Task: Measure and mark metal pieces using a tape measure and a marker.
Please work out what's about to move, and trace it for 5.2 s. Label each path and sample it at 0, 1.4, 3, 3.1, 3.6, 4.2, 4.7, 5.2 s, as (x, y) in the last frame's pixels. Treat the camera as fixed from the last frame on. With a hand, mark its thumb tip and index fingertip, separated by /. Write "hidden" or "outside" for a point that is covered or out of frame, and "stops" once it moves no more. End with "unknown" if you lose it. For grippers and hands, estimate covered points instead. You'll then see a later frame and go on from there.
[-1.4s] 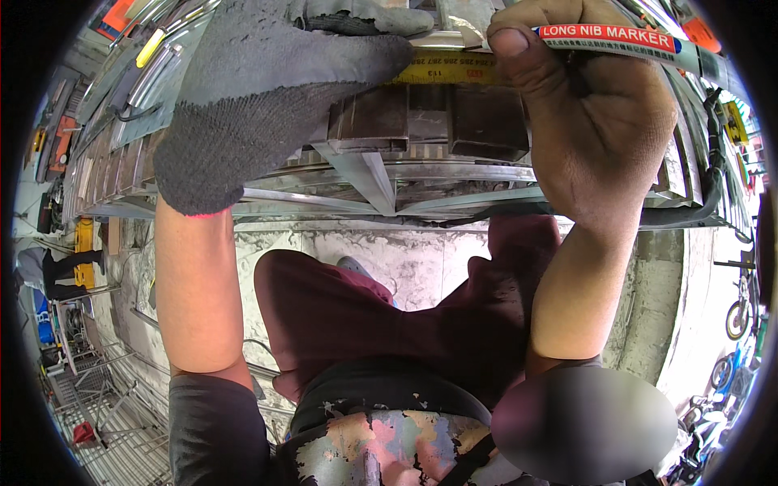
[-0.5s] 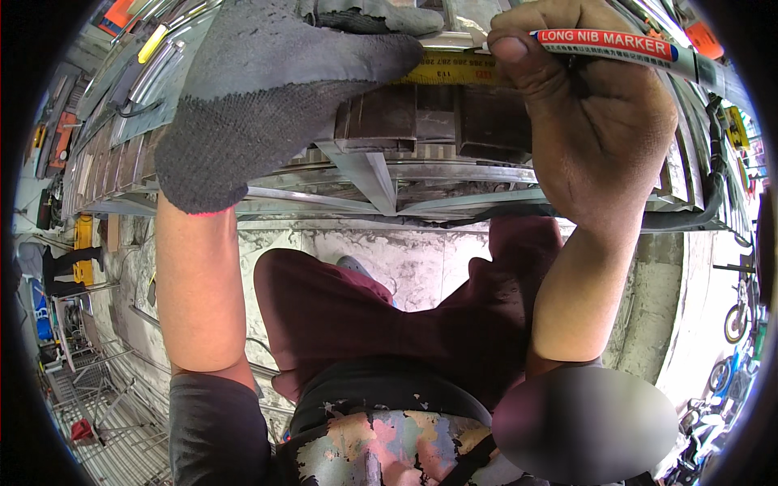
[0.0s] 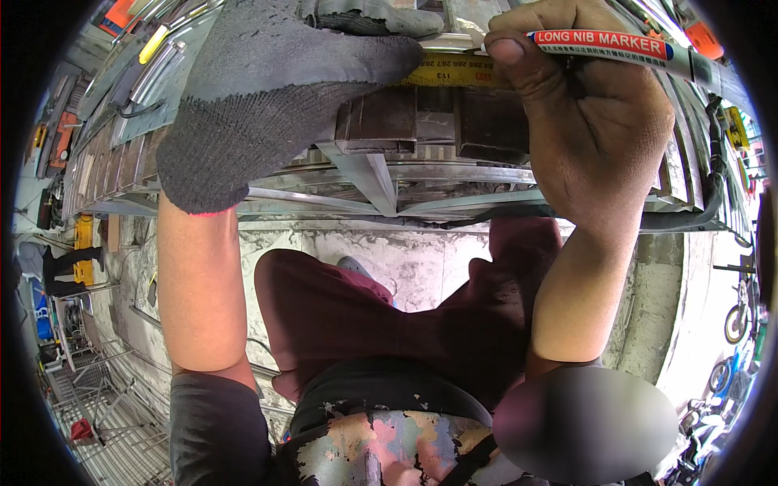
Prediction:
long nib marker: (605, 46) (542, 116) (514, 113) (514, 111) (519, 109) stops
yellow measuring tape strip: (486, 72) (558, 93) (545, 101) stops
short steel tube: (419, 41) (380, 60) (170, 76) stops
left hand: (428, 47)/(426, 27) (411, 49)/(419, 15) outside outside unknown
right hand: (491, 36)/(501, 48) (526, 83)/(525, 60) (497, 103)/(512, 59) (495, 102)/(511, 59) (497, 94)/(509, 64) stops

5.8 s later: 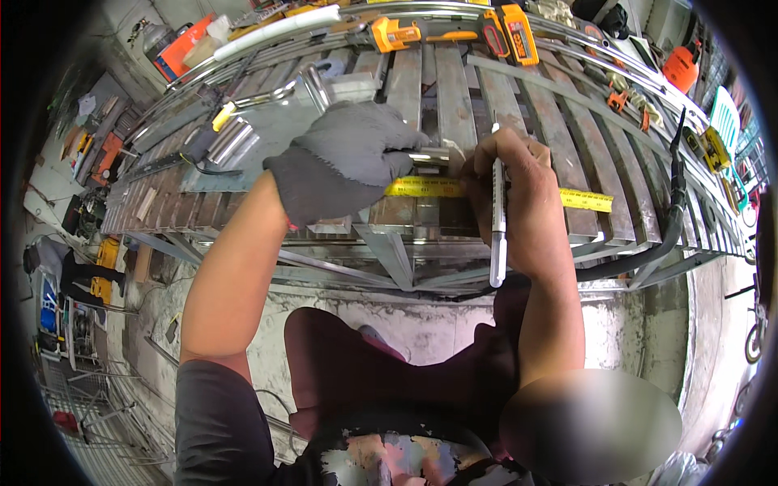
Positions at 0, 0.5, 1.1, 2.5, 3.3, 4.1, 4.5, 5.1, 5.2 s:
long nib marker: (498, 202) (513, 202) (522, 199) (532, 191) (556, 162) (540, 165) stops
yellow measuring tape strip: (498, 191) (497, 190) (467, 177) (466, 175) (467, 178) (474, 175) (470, 175) stops
left hand: (407, 161)/(418, 146) (412, 159)/(412, 126) (407, 165)/(420, 145) (422, 166)/(427, 158) (421, 165)/(430, 152) (397, 160)/(407, 141) (425, 164)/(421, 145) (430, 164)/(421, 146) (435, 162)/(427, 146)
right hand: (479, 179)/(481, 170) (484, 180)/(496, 167) (480, 162)/(495, 156) (482, 159)/(501, 144) (531, 140)/(514, 101) (471, 159)/(478, 153) stops

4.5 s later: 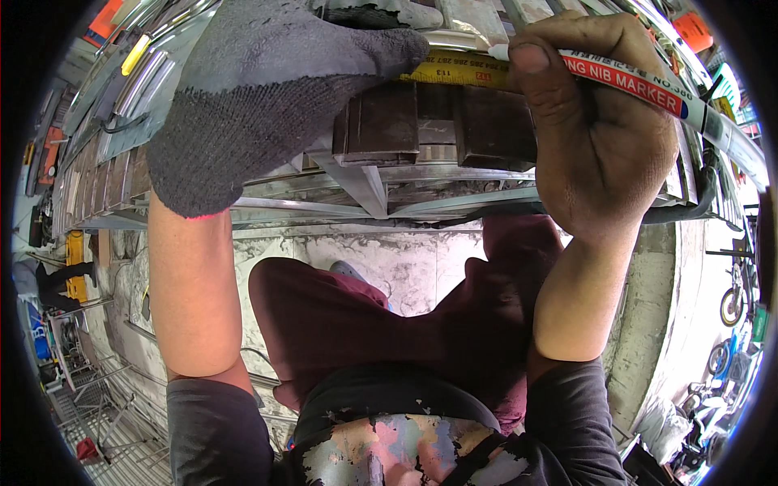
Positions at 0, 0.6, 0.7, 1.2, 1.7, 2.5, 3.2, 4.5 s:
long nib marker: (635, 81) (629, 77) (628, 76) (647, 88) (620, 125) (627, 179) (493, 362) (437, 438)
yellow measuring tape strip: (498, 75) (496, 75) (496, 75) (510, 77) (573, 63) outside (581, 2) (581, 2)
short steel tube: (419, 39) (417, 38) (416, 38) (417, 38) (369, 18) stops
left hand: (424, 53)/(414, 28) (435, 51)/(415, 28) (445, 48)/(426, 26) (437, 47)/(431, 23) (368, 11)/outside (456, 113)/outside outside/(396, 426) outside/(360, 458)
right hand: (509, 49)/(524, 41) (510, 49)/(518, 41) (512, 49)/(518, 40) (538, 40)/(535, 29) (619, 107)/(632, 98) (610, 109)/(653, 134) (446, 342)/(482, 303) (387, 443)/(414, 439)

